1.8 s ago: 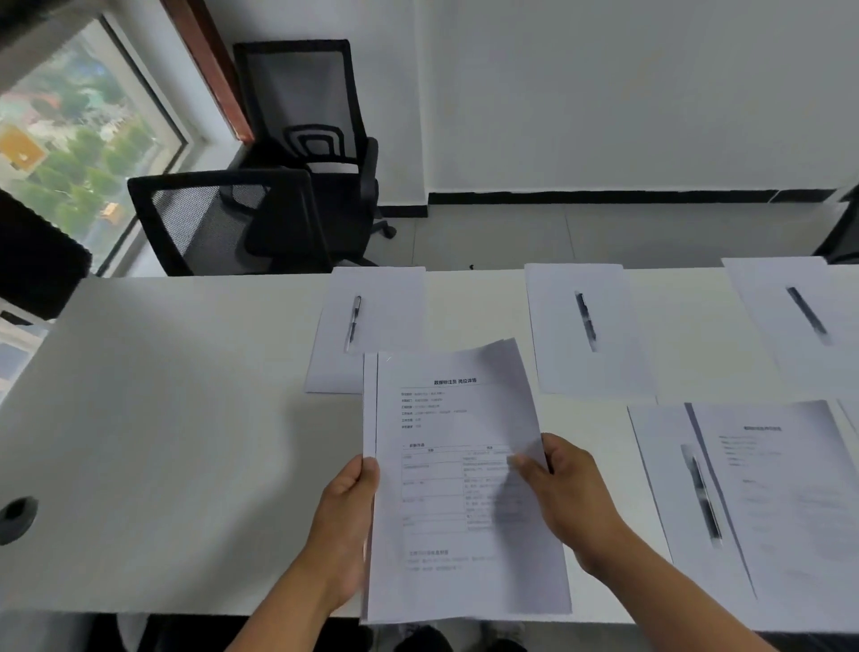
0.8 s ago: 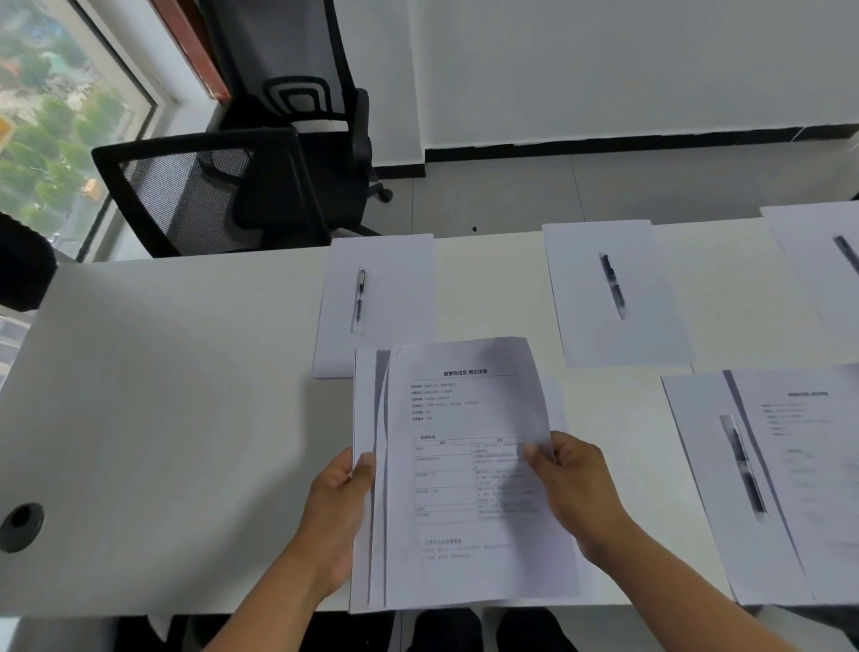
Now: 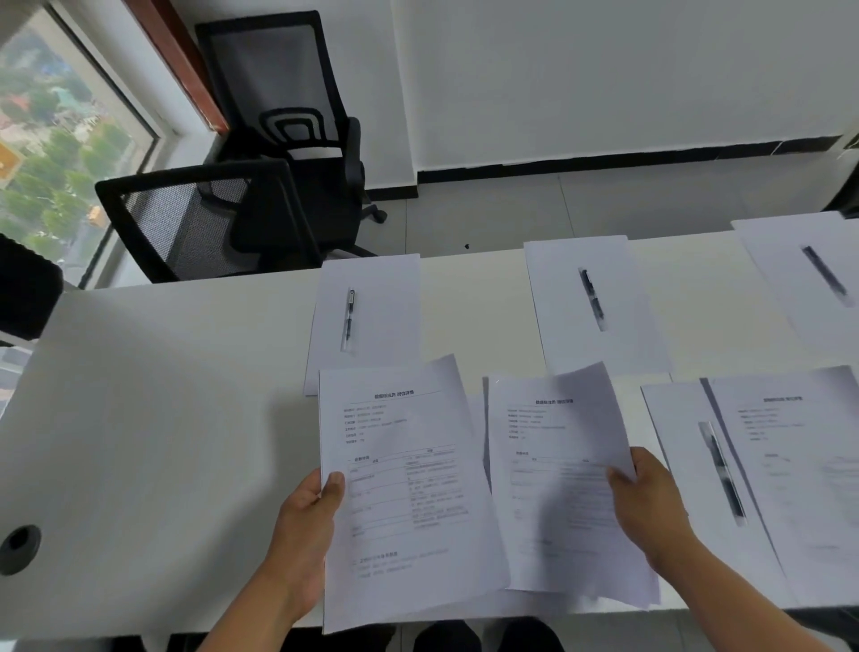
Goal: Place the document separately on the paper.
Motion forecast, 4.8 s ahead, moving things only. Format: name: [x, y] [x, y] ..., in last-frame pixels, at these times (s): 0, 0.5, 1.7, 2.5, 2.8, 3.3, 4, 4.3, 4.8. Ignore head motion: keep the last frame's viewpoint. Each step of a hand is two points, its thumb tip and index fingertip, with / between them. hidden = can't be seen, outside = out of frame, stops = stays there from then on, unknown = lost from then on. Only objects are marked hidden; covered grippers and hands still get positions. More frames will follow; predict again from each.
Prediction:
stack of printed documents: [407, 491] [422, 507] [460, 437] outside hidden hidden hidden hidden hidden
stapled printed document: [564, 484] [556, 492] [609, 563] hidden hidden hidden hidden hidden hidden
left hand: [338, 479]/[358, 464] [350, 492]/[370, 478] [374, 409]/[401, 393] outside unknown
right hand: [617, 469]/[608, 466] [604, 475]/[599, 474] [517, 424]/[505, 423] outside unknown

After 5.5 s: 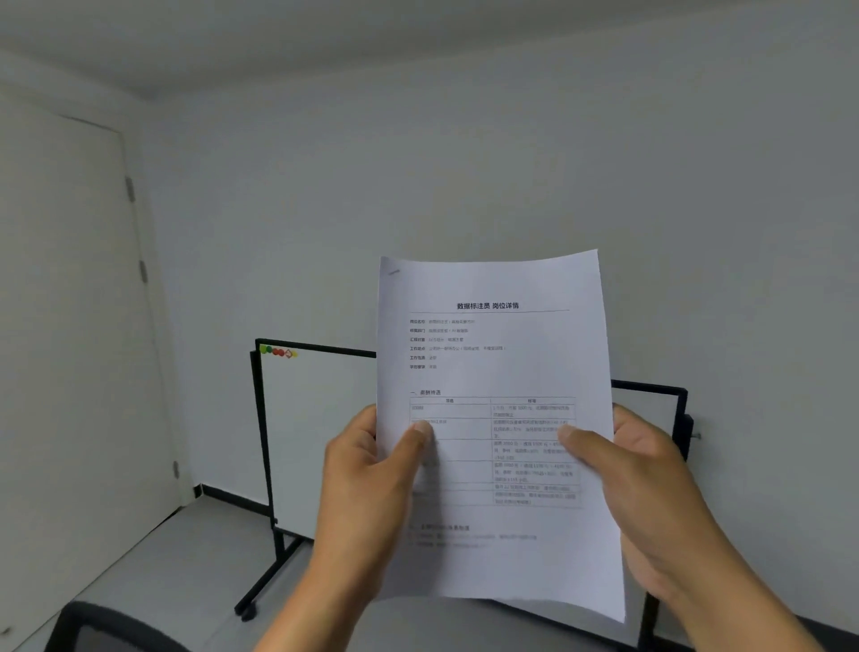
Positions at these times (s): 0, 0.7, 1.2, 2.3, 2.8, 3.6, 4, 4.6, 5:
stack of printed documents: [497, 430] [405, 337] [310, 322] [118, 324] outside outside outside hidden hidden
left hand: [418, 425]/[432, 415] [372, 340]/[377, 338] [279, 329]/[282, 326] [90, 333]/[96, 328] outside outside outside unknown
right hand: [567, 430]/[548, 407] [432, 335]/[424, 326] [330, 318]/[324, 312] [135, 320]/[129, 316] outside outside outside unknown

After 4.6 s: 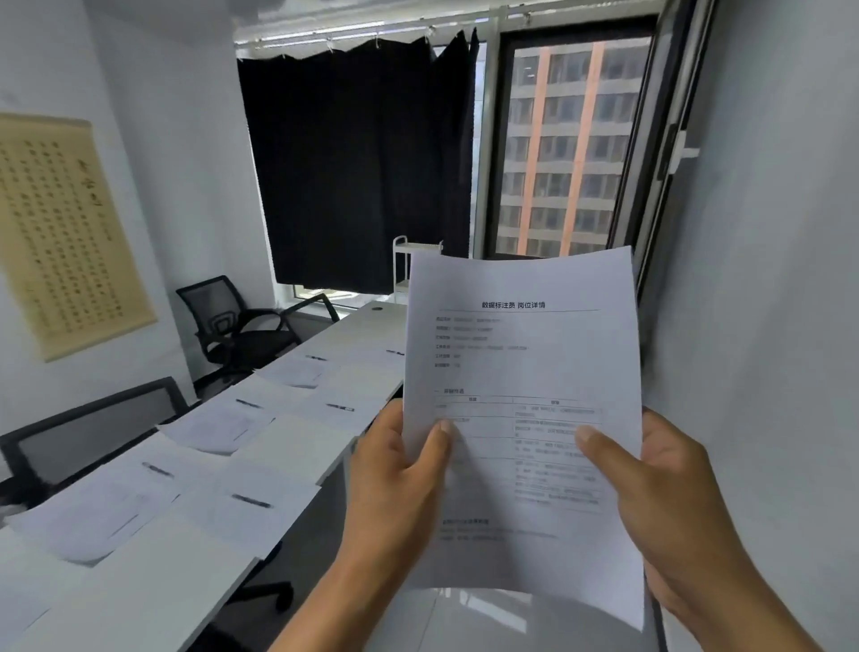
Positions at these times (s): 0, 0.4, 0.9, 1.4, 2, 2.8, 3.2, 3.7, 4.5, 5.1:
stack of printed documents: [521, 428] [451, 350] [340, 327] [278, 323] [255, 384] [237, 466] [248, 471] [244, 485] [227, 522] [238, 511]
left hand: [441, 422]/[452, 406] [399, 355]/[404, 347] [302, 335]/[303, 329] [243, 335]/[242, 329] [225, 397]/[224, 396] [209, 480]/[205, 485] [205, 495]/[220, 491] [204, 506]/[219, 502] [184, 543]/[197, 540] [193, 531]/[208, 528]
right hand: [585, 427]/[577, 406] [488, 345]/[481, 336] [364, 317]/[358, 312] [300, 312]/[293, 309] [268, 365]/[263, 367] [251, 444]/[246, 447] [266, 450]/[259, 451] [269, 449]/[270, 450] [305, 444]/[306, 446] [295, 449]/[296, 451]

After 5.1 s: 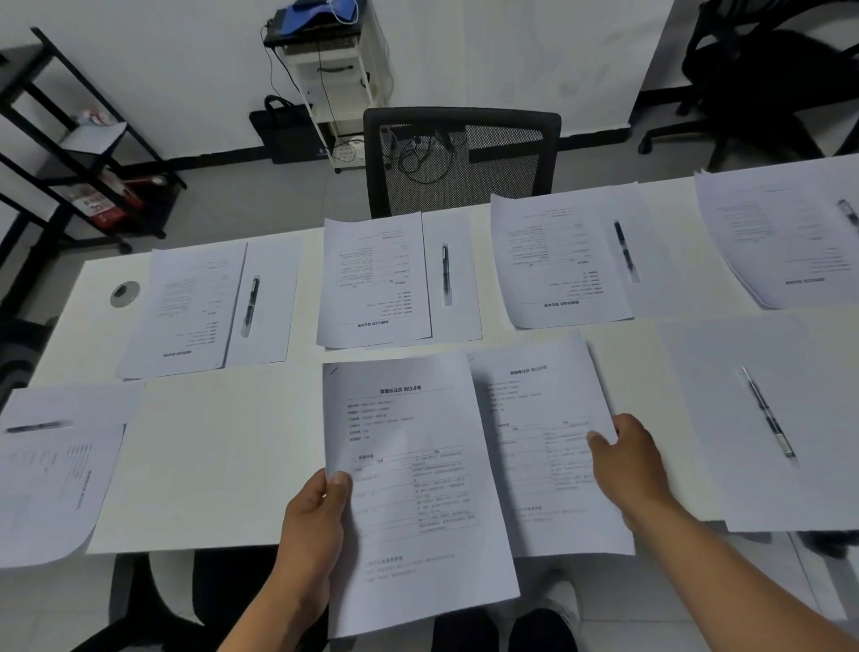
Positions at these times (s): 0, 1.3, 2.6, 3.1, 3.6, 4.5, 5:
stack of printed documents: [413, 491] [496, 459] [740, 377] outside outside outside outside
stapled printed document: [550, 446] [709, 427] stops
left hand: [342, 475]/[364, 480] [410, 433]/[435, 439] [592, 342]/[620, 371] [784, 314]/[824, 359] outside [820, 434]/[842, 445] [778, 449]/[798, 465]
right hand: [597, 431]/[596, 434] [589, 409]/[602, 449] outside outside outside outside outside

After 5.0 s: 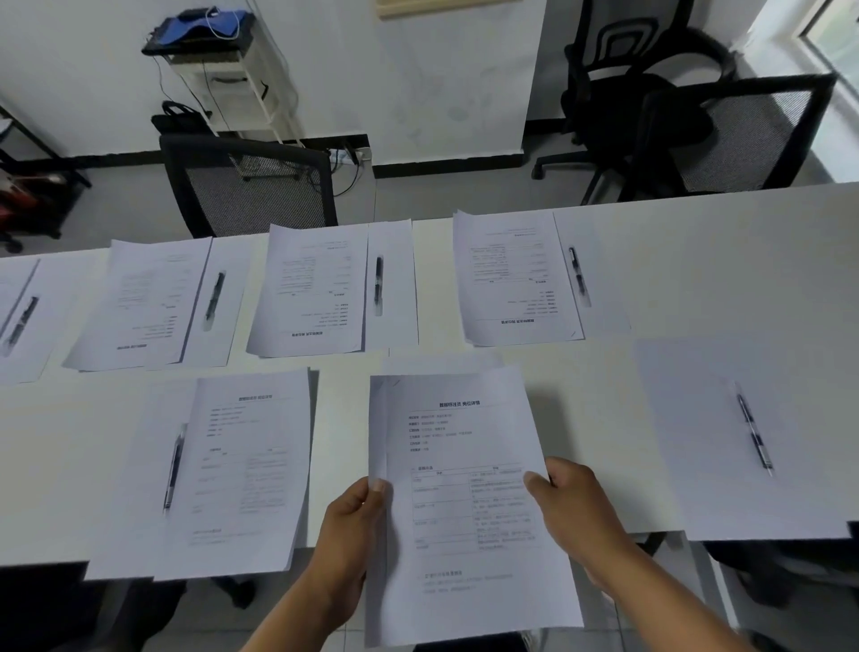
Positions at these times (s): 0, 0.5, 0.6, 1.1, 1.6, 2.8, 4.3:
stack of printed documents: [467, 503] [389, 488] [380, 486] [380, 487] [396, 481] [659, 394] outside
stapled printed document: hidden [546, 465] [546, 461] [530, 458] [530, 455] [483, 451] [483, 451]
left hand: [384, 481]/[407, 495] [330, 478]/[340, 504] [319, 475]/[340, 490] [313, 481]/[335, 481] [330, 465]/[354, 471] [580, 370]/[602, 398] [799, 417]/[817, 434]
right hand: [531, 474]/[554, 493] [603, 445]/[593, 458] [604, 443]/[595, 449] [585, 437]/[575, 450] [582, 438]/[585, 453] [765, 398]/[828, 421] outside

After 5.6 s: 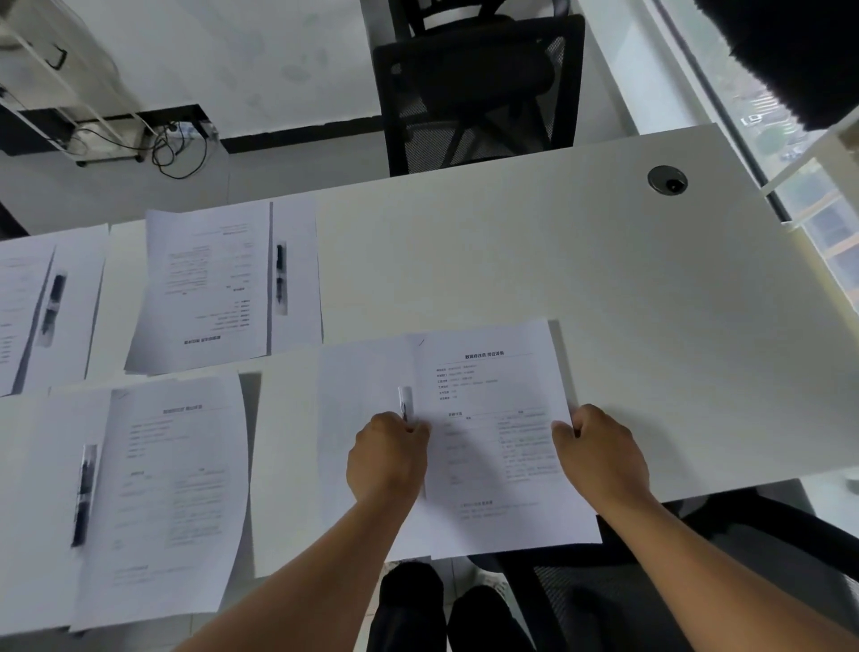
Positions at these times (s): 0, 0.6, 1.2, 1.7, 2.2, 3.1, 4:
stack of printed documents: [501, 437] [503, 439] [496, 442] [496, 442] [496, 438] [506, 423] [508, 420]
left hand: [414, 427]/[410, 450] [386, 433]/[367, 470] [376, 521]/[348, 497] [383, 537]/[362, 508] [386, 538]/[364, 491] [398, 519]/[377, 471] [398, 518]/[378, 471]
right hand: [568, 424]/[571, 442] [559, 430]/[577, 418] [516, 499]/[538, 467] [504, 525]/[519, 510] [510, 530]/[525, 485] [522, 510]/[538, 461] [520, 504]/[537, 454]

